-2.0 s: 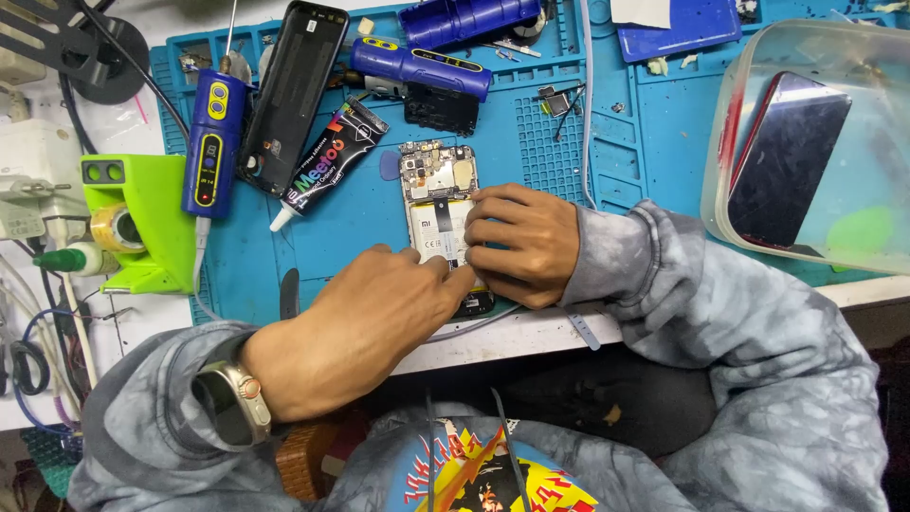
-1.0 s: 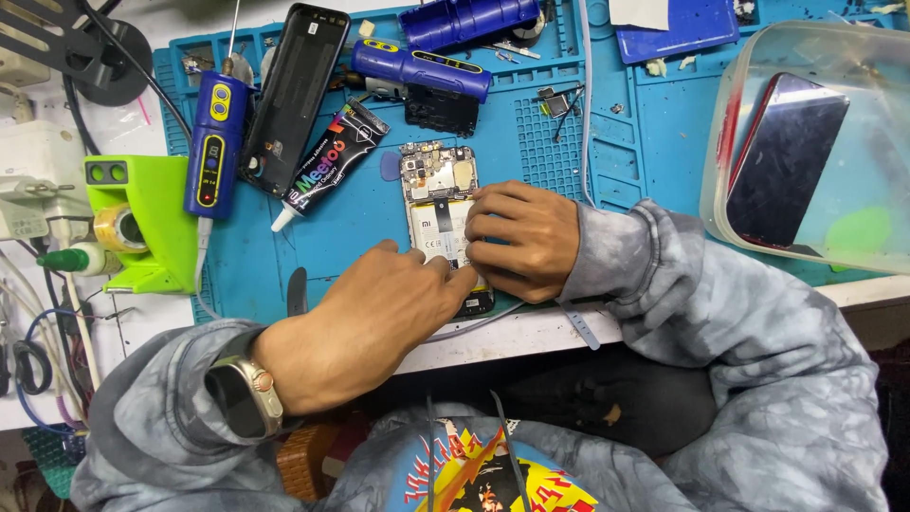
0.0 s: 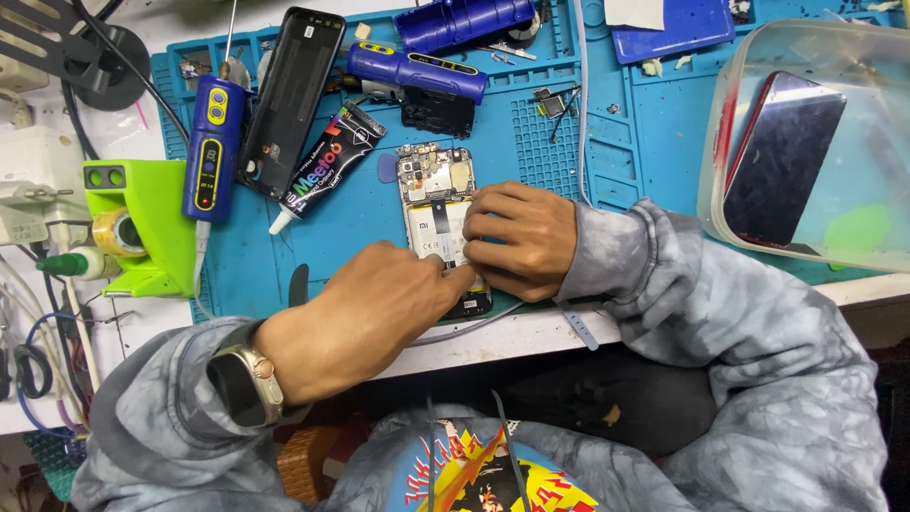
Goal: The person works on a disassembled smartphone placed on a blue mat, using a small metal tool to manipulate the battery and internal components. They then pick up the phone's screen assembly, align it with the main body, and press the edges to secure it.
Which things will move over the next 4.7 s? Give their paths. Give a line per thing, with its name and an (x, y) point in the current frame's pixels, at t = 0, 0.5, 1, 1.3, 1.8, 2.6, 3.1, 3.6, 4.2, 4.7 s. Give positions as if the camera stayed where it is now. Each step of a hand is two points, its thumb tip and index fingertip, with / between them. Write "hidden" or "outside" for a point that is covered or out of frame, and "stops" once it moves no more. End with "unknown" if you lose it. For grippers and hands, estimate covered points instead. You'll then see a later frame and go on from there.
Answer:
left hand: (408, 294)/(438, 297) (404, 298)/(447, 282) (387, 306)/(400, 312) (382, 309)/(397, 318) (391, 307)/(401, 318) (402, 305)/(414, 312) (396, 313)/(428, 310) (402, 299)/(411, 318) (384, 296)/(396, 319) (400, 309)/(422, 310)
right hand: (469, 264)/(476, 252) (473, 260)/(465, 253) (467, 261)/(473, 254) (464, 263)/(467, 253) stops

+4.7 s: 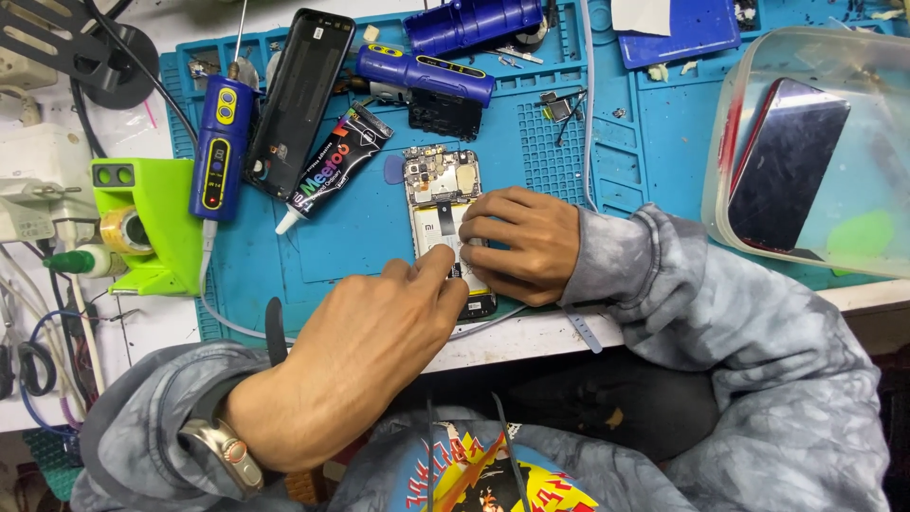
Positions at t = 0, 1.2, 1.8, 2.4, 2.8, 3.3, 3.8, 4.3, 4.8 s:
left hand: (406, 310)/(429, 311) (404, 307)/(420, 319) (408, 307)/(428, 313) (411, 287)/(429, 288) (412, 307)/(421, 306) (398, 304)/(420, 293) (403, 310)/(415, 306) (416, 306)/(421, 311) (447, 314)/(443, 332)

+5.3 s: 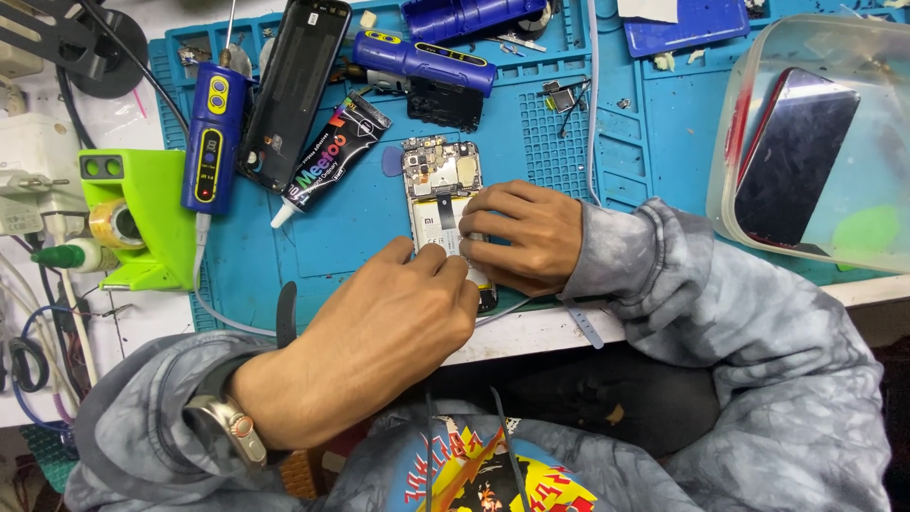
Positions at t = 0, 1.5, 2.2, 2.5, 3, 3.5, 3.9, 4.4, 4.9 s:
left hand: (446, 299)/(442, 309) (474, 309)/(461, 330) (491, 311)/(487, 333) (510, 301)/(511, 315) (516, 324)/(517, 338) (511, 316)/(504, 346) (525, 307)/(515, 330) (519, 311)/(510, 325) (517, 309)/(501, 331)
right hand: (470, 264)/(465, 246) (473, 257)/(469, 244) (474, 258)/(472, 243) (473, 237)/(476, 243) (476, 251)/(471, 242) (471, 239)/(469, 241) (467, 237)/(471, 243) (466, 238)/(471, 243) (464, 247)/(467, 240)

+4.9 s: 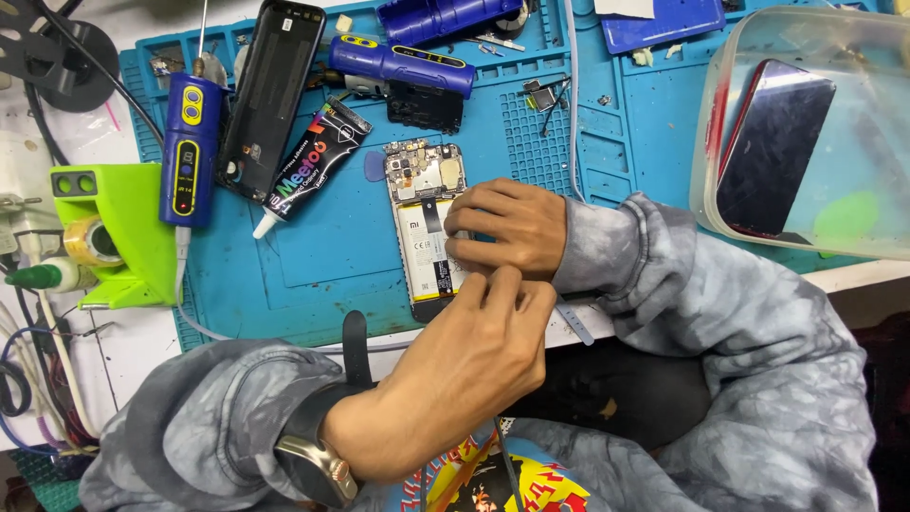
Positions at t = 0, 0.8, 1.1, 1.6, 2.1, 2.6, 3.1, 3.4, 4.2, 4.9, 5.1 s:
left hand: (503, 311)/(489, 334) (500, 310)/(497, 319) (493, 311)/(485, 330) (497, 310)/(491, 330) (496, 322)/(496, 333) (486, 311)/(482, 334) (498, 311)/(494, 334) (478, 315)/(472, 345) (488, 315)/(482, 337) (488, 314)/(483, 339) (505, 314)/(497, 336)

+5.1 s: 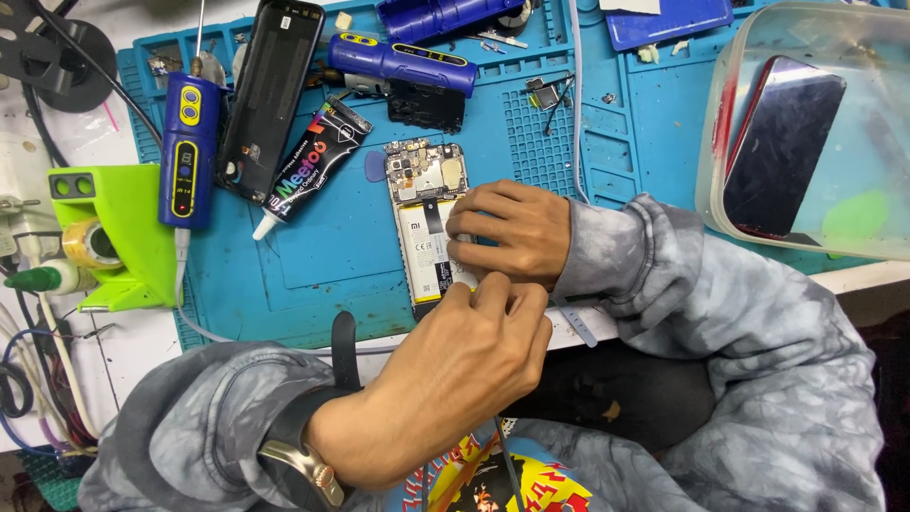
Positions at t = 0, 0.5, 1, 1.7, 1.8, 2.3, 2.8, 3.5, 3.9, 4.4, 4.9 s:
left hand: (507, 316)/(499, 338) (496, 316)/(491, 340) (462, 310)/(462, 333) (463, 305)/(468, 325) (462, 302)/(467, 319) (400, 270)/(415, 278) (412, 277)/(433, 266) (404, 305)/(407, 324) (402, 311)/(414, 322) (409, 298)/(416, 315) (388, 302)/(410, 333)
right hand: (451, 250)/(452, 245) (460, 264)/(452, 247) (456, 265)/(454, 248) (458, 269)/(456, 248) (460, 269)/(457, 248) (452, 259)/(464, 239) (465, 265)/(481, 241) (457, 306)/(463, 261) (454, 292)/(461, 262) (454, 281)/(466, 261) (457, 276)/(465, 261)

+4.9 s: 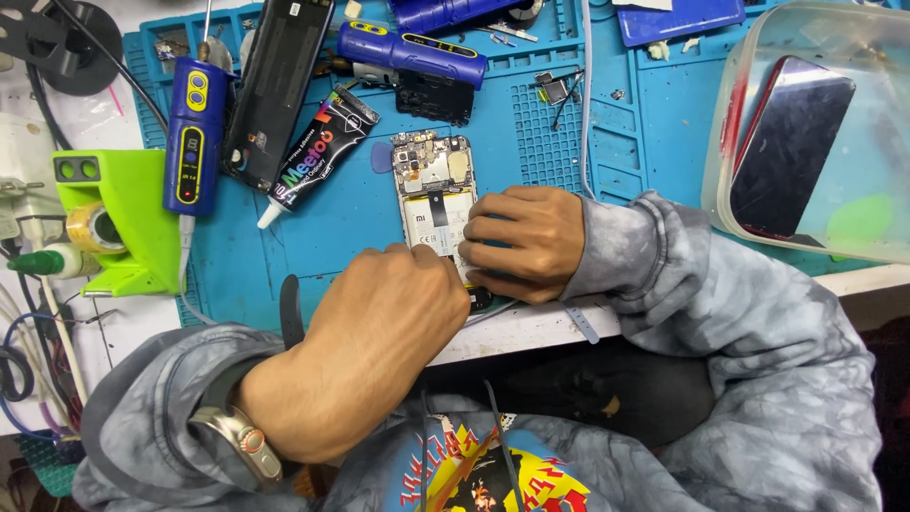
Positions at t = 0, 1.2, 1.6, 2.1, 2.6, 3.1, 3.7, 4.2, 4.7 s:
left hand: (393, 293)/(415, 325) (342, 338)/(395, 332) (361, 340)/(401, 336) (414, 307)/(428, 316) (400, 295)/(416, 313) (420, 317)/(445, 305) (425, 309)/(440, 302) (412, 304)/(434, 286) (395, 288)/(413, 301)
right hand: (464, 269)/(473, 253) (464, 269)/(478, 259) (463, 268)/(477, 258) (466, 269)/(480, 254) (470, 319)/(489, 282) (471, 300)/(487, 288) (463, 310)/(489, 290) stops

